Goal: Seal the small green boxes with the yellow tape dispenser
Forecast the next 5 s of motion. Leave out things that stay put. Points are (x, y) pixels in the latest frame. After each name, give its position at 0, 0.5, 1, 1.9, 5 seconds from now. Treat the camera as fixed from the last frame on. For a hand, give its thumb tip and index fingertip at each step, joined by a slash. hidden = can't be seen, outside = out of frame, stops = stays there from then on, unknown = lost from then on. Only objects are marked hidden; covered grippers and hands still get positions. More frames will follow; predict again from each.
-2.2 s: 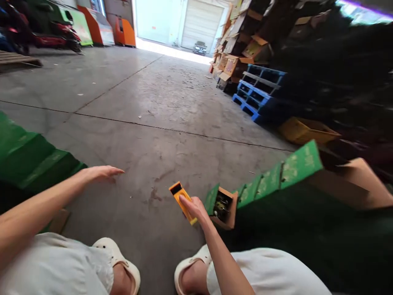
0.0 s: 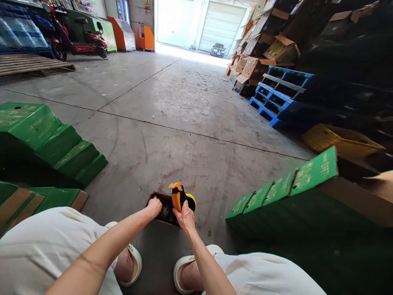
yellow tape dispenser: (182, 199) (183, 198) (181, 199) (197, 191) (195, 196)
right hand: (176, 209)/(181, 201) (176, 206)/(181, 201) (176, 209)/(180, 203) (188, 199)/(190, 197) (187, 203)/(193, 203)

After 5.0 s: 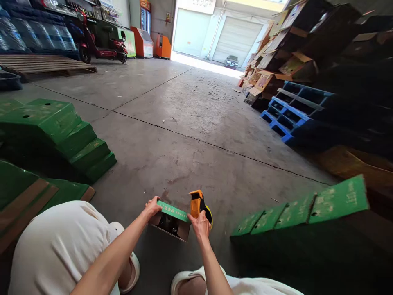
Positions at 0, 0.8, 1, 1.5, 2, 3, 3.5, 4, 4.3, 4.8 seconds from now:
yellow tape dispenser: (200, 208) (193, 212) (194, 211) (193, 209) (188, 215) (171, 211) (170, 212) (167, 211) stops
right hand: (191, 215)/(197, 215) (185, 218)/(191, 217) (185, 217)/(191, 216) (186, 217)/(191, 214) (183, 223)/(187, 218) (170, 209)/(174, 217) (169, 211)/(171, 218) (165, 211)/(172, 217) stops

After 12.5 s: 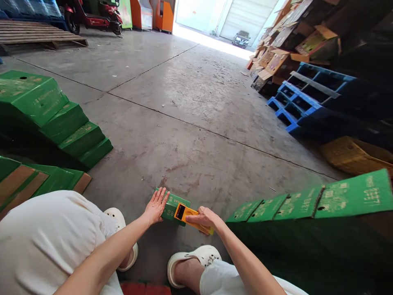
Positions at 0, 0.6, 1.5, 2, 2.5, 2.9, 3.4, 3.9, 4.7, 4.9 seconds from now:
yellow tape dispenser: (193, 219) (198, 224) (206, 228) (214, 233) (201, 226) (192, 222) (191, 222) (194, 217) (203, 211) (205, 210)
small green cardboard box: (171, 207) (166, 210) (165, 210) (157, 209) (157, 209) (157, 209) (161, 208) (161, 206) (159, 205) (164, 205)
left hand: (160, 221)/(169, 193) (171, 225)/(181, 201) (176, 229)/(190, 205) (168, 228)/(182, 203) (168, 228)/(182, 203) (171, 229)/(184, 204) (153, 222)/(163, 192) (152, 190)/(144, 185) (167, 226)/(183, 215) (154, 220)/(171, 197)
right hand: (187, 218)/(196, 225) (194, 227)/(205, 230) (199, 228)/(209, 231) (207, 236)/(218, 238) unknown

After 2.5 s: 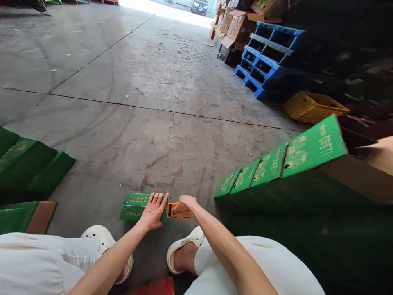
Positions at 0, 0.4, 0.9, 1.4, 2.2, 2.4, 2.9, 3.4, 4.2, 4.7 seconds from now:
yellow tape dispenser: (188, 211) (180, 210) (179, 210) (181, 204) (188, 196) (189, 194) (168, 193) (161, 200) (167, 225) (166, 227)
small green cardboard box: (144, 208) (144, 208) (148, 206) (149, 203) (146, 203) (150, 201) (147, 198) stops
left hand: (159, 223)/(168, 194) (162, 222)/(169, 194) (142, 222)/(145, 190) (133, 192)/(124, 189) (158, 221)/(171, 205) (142, 221)/(155, 193) (146, 179)/(148, 185) (151, 188)/(149, 190) (134, 181)/(135, 183) (136, 184)/(137, 186)

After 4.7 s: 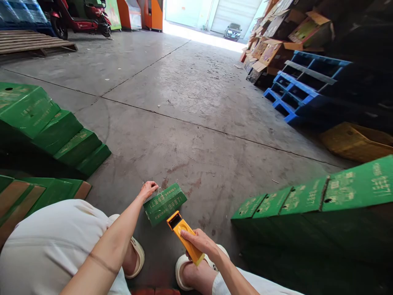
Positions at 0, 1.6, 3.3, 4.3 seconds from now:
yellow tape dispenser: (185, 236) (180, 230) (170, 215) hidden
small green cardboard box: (165, 204) (165, 200) (153, 182) (159, 188)
left hand: (158, 187)/(158, 189) (157, 211)/(166, 196) (148, 198)/(144, 180) (146, 199)/(154, 185)
right hand: (180, 231)/(186, 243) (175, 225)/(179, 236) (166, 208)/(170, 219) unknown

